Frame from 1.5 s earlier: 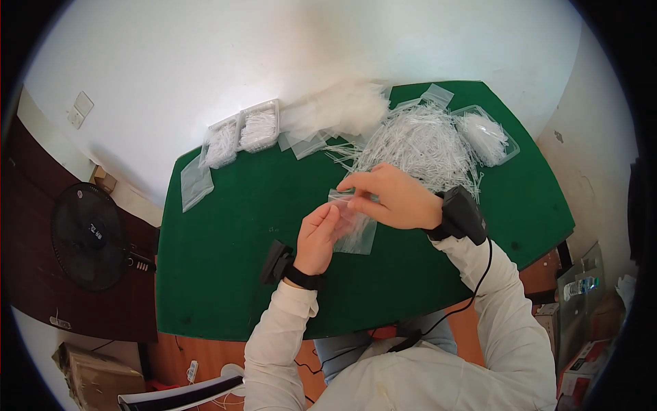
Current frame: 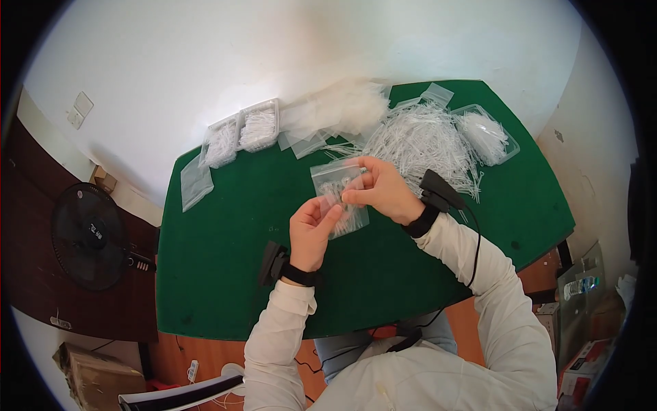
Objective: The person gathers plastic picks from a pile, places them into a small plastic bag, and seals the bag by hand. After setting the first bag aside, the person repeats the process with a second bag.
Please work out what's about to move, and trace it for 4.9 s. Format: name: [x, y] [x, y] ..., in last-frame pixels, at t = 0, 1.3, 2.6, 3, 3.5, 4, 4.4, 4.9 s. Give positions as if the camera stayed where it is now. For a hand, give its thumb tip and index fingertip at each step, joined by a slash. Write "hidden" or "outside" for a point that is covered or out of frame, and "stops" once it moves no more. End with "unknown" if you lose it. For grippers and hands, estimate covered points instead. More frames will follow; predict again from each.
small clear zip bag: [340, 196] [335, 201] [335, 199] [335, 199] [332, 200] [327, 201] stops
right hand: [346, 198]/[344, 172] [345, 202]/[344, 183] [346, 199]/[344, 184] [346, 198]/[345, 184] [343, 202]/[340, 186] [343, 201]/[345, 184] [343, 202]/[344, 188] [340, 206]/[339, 197]

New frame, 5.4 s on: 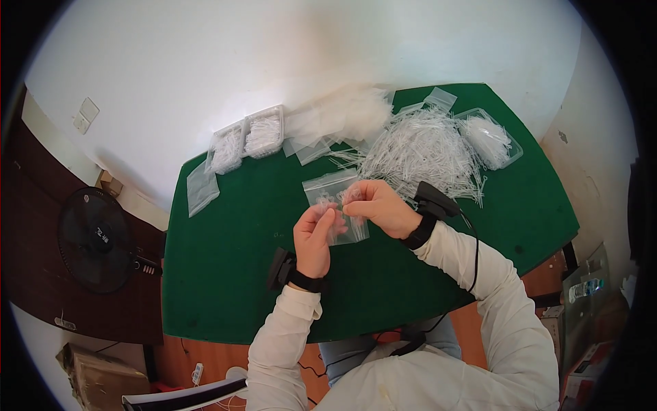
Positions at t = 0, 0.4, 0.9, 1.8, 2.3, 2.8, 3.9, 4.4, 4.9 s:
small clear zip bag: [336, 207] [336, 207] [343, 209] [350, 211] [349, 211] [338, 213] [344, 227] [342, 227] [343, 222]
left hand: [330, 211]/[336, 208] [329, 211]/[336, 208] [336, 214]/[341, 208] [339, 217]/[343, 209] [340, 216]/[342, 209] [318, 206]/[322, 200] [333, 216]/[331, 215] [323, 219]/[315, 221] [313, 210]/[307, 215]

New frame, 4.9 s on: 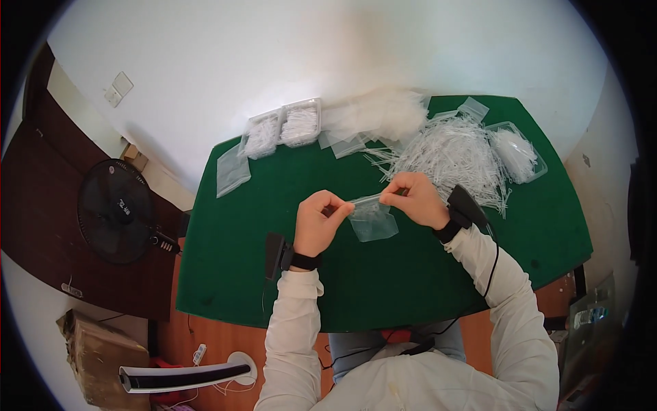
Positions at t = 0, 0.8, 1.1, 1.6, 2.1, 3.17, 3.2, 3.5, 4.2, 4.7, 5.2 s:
small clear zip bag: [372, 218] [249, 199] stops
small clear zip bag: hidden hidden hidden hidden [386, 191] [381, 209] [380, 209] [379, 208] [379, 209] [378, 203] [367, 208]
left hand: [345, 203]/[338, 207] [265, 193]/[243, 191] [374, 221]/[370, 202] [384, 231]/[382, 213] [362, 201]/[354, 183] [380, 216]/[367, 206] [381, 217]/[368, 208] [379, 219]/[366, 208] [378, 218]/[370, 200] [375, 222]/[372, 200] [374, 225]/[374, 201]
right hand: [384, 197]/[387, 198] [397, 164]/[399, 166] [383, 132]/[388, 132] [374, 134]/[379, 126] [394, 176]/[391, 181] [385, 230]/[389, 227] [385, 227]/[390, 225] [385, 222]/[389, 223] [387, 223]/[386, 221] [384, 224]/[392, 224] [389, 216]/[387, 210]

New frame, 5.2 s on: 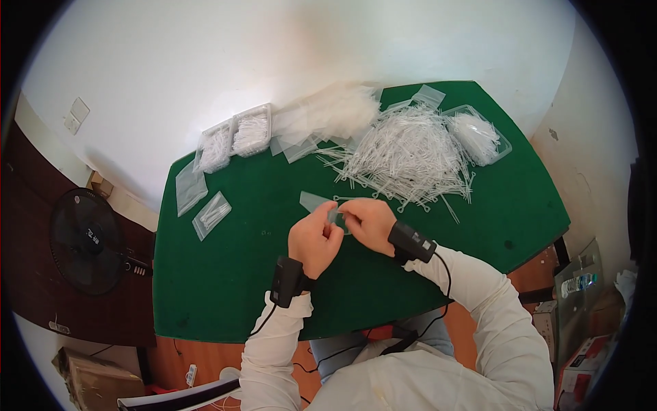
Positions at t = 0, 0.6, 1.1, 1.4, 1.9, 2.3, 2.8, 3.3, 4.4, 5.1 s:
small clear zip bag: [323, 211] [335, 215] [337, 220] [338, 218] [332, 233] [330, 231] [330, 232] [331, 232] [327, 234] [328, 226]
clear plastic pick: [350, 198] hidden hidden hidden [350, 198] [348, 201] [361, 195] [333, 208] hidden hidden
left hand: [333, 226]/[329, 203] [338, 233]/[343, 202] [327, 238]/[327, 191] [339, 242]/[333, 196] [328, 233]/[331, 207] [325, 232]/[326, 205] [326, 233]/[325, 204] [330, 228]/[328, 209] [325, 224]/[325, 219] [321, 224]/[321, 219]
right hand: [348, 215]/[345, 210] [349, 211]/[347, 213] [356, 209]/[354, 210] [353, 214]/[353, 214] [341, 193]/[344, 189] [339, 202]/[344, 196] [358, 181]/[353, 174] [348, 208]/[344, 204] [347, 241]/[339, 235] [346, 235]/[337, 231]

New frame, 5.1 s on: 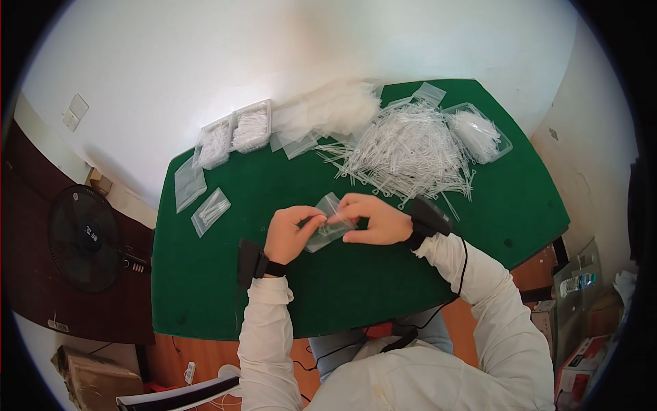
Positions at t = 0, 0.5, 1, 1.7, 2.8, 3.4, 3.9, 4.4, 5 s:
small clear zip bag: [328, 222] [322, 216] [318, 216] [325, 215] [320, 208] [313, 204] [319, 207] [312, 206] [319, 210]
clear plastic pick: hidden [355, 183] [346, 179] [336, 204] hidden hidden hidden hidden hidden
left hand: [321, 220]/[322, 215] [316, 213]/[314, 211] [313, 213]/[311, 211] [318, 213]/[319, 210] [310, 204]/[316, 200] [303, 200]/[307, 196] [309, 203]/[313, 200] [302, 202]/[308, 199] [309, 207]/[312, 203]
right hand: [347, 232]/[338, 228] [358, 180]/[363, 177] [366, 179]/[368, 177] [349, 203]/[346, 197] [368, 165]/[362, 163] [356, 174]/[353, 172] [359, 153]/[352, 155] [346, 191]/[340, 189] [365, 172]/[359, 170]

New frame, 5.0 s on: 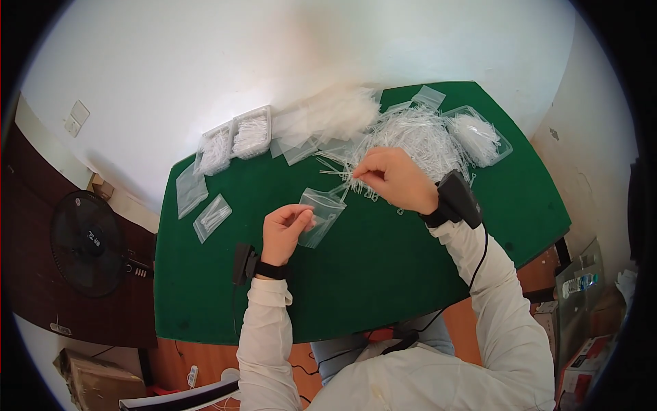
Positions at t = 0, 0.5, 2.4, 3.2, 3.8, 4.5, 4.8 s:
clear plastic pick: [347, 189] [339, 202] hidden hidden hidden hidden hidden
clear plastic pick: hidden hidden [349, 166] [336, 201] [326, 212] hidden hidden
right hand: [363, 178]/[358, 176] [347, 194]/[344, 188] [362, 168]/[357, 166] [346, 198]/[344, 196] [346, 208]/[337, 210] [364, 186]/[356, 184] [357, 191]/[350, 189]

